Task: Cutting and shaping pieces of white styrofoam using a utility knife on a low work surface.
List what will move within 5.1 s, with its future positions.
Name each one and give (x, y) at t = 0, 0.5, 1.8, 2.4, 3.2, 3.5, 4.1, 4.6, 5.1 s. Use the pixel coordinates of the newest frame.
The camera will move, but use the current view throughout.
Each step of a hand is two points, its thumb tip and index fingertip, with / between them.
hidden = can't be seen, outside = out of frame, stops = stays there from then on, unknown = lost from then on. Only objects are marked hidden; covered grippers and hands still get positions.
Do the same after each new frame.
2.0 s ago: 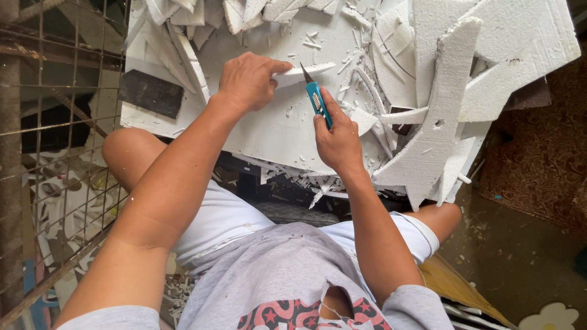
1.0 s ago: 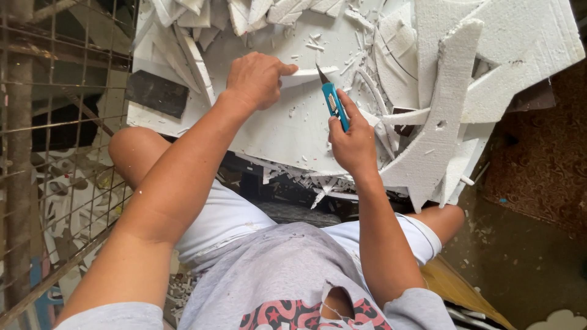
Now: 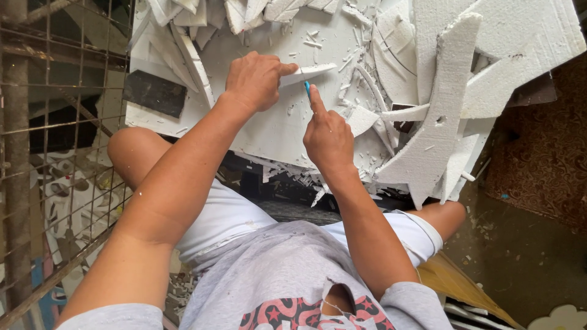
teal utility knife: (308, 90) (345, 80) (294, 93) (291, 95) (289, 94) (287, 93) (294, 93) (280, 87) (280, 87)
curved tapered styrofoam piece with notches: (301, 73) (302, 70) (295, 64) stops
left hand: (271, 80)/(296, 69) (275, 79)/(295, 66) (271, 77)/(268, 65) stops
right hand: (319, 121)/(312, 87) (343, 112)/(353, 76) (297, 111)/(300, 83) (294, 112)/(295, 84) (293, 113)/(293, 84) (291, 111)/(291, 82) (297, 116)/(298, 83) (294, 122)/(285, 87) (294, 119)/(285, 82)

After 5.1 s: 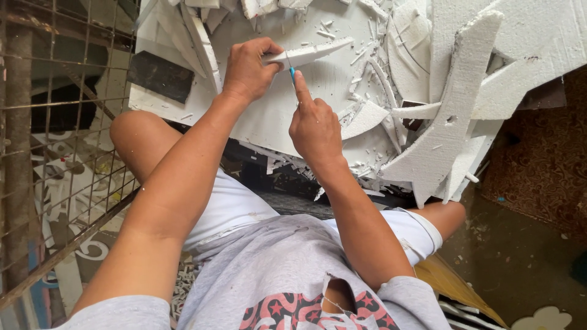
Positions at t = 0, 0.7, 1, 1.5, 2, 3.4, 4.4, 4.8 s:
teal utility knife: (293, 76) (371, 88) (349, 85) (298, 81) (300, 84) (293, 81) (291, 73) (336, 76)
left hand: (281, 65)/(281, 56) (268, 63)/(279, 37) (284, 62)/(281, 44) (285, 64)/(274, 52) (282, 64)/(277, 54) (283, 66)/(274, 59) (286, 68)/(277, 61) (288, 65)/(276, 50)
right hand: (304, 110)/(297, 72) (366, 108)/(383, 78) (346, 105)/(363, 75) (302, 100)/(305, 68) (303, 103)/(305, 73) (303, 111)/(298, 75) (305, 111)/(298, 72) (336, 99)/(350, 68)

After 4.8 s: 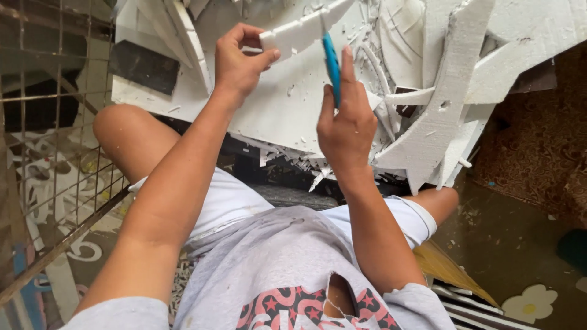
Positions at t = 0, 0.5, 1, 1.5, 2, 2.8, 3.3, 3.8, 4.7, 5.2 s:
teal utility knife: (331, 60) (344, 47) (363, 84) (406, 120) (369, 89) (332, 68) (328, 56) (341, 51) (312, 46) (311, 47)
curved tapered styrofoam piece with notches: (303, 30) (308, 35) (335, 84) (389, 93) (345, 76) (314, 78) (305, 64) (305, 64) (304, 69) (303, 69)
left hand: (280, 50)/(267, 34) (291, 67)/(280, 47) (312, 111)/(302, 102) (353, 53)/(352, 20) (312, 104)/(326, 88) (289, 107)/(281, 108) (294, 97)/(300, 64) (294, 94)/(302, 60) (295, 91)/(301, 53) (295, 91)/(301, 52)
right hand: (331, 85)/(346, 52) (310, 56)/(334, 56) (336, 97)/(354, 94) (383, 117)/(394, 118) (348, 98)/(357, 96) (322, 82)/(328, 77) (312, 79)/(327, 70) (334, 70)/(337, 56) (317, 72)/(320, 40) (317, 72)/(318, 40)

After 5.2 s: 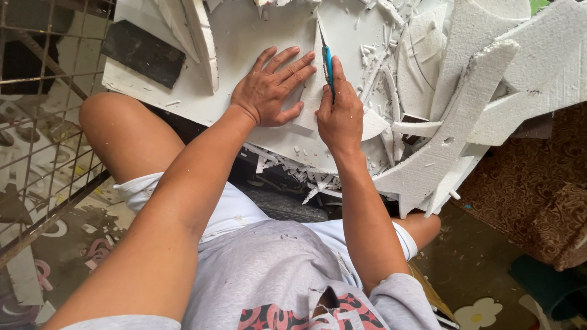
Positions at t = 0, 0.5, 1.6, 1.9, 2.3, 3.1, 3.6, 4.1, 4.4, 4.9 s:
teal utility knife: (327, 62) (326, 58) (325, 75) (326, 74) (326, 75) (325, 94) (321, 109) (318, 136) (316, 147) (345, 151)
left hand: (303, 104)/(315, 65) (304, 107)/(314, 68) (304, 107)/(313, 67) (301, 119)/(312, 72) (297, 126)/(309, 82) stops
right hand: (329, 88)/(336, 57) (328, 86)/(336, 54) (325, 103)/(334, 72) (328, 103)/(335, 72) (325, 101)/(335, 71) (324, 120)/(333, 91) (321, 136)/(329, 107) (316, 162)/(328, 134) (312, 173)/(325, 146) (341, 168)/(351, 144)

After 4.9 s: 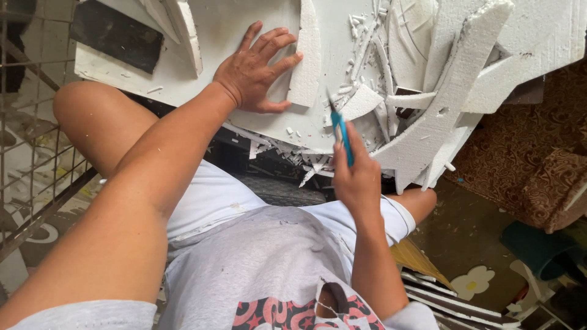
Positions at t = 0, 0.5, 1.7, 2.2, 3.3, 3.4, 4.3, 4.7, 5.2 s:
teal utility knife: (340, 130) (335, 31) (331, 25) (330, 27) (328, 38) (329, 39) (328, 54) (326, 64) (325, 70)
left hand: (290, 108)/(300, 59) (280, 101)/(303, 53) stops
right hand: (337, 148)/(346, 123) (333, 47)/(338, 26) (332, 39)/(334, 20) (333, 41)/(334, 21) (329, 51)/(331, 33) (329, 52)/(332, 33) (328, 66)/(331, 46) (327, 76)/(330, 58) (325, 82)/(328, 64)

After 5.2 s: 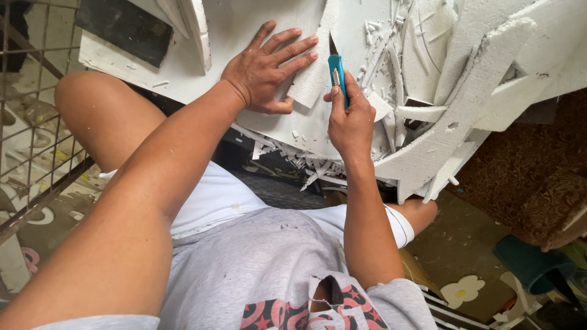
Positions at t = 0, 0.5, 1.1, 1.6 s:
teal utility knife: (338, 75) (334, 82) (332, 96) (326, 115)
right hand: (337, 87)/(341, 69) (335, 94)/(338, 75) (332, 107)/(335, 89) (326, 125)/(329, 106)

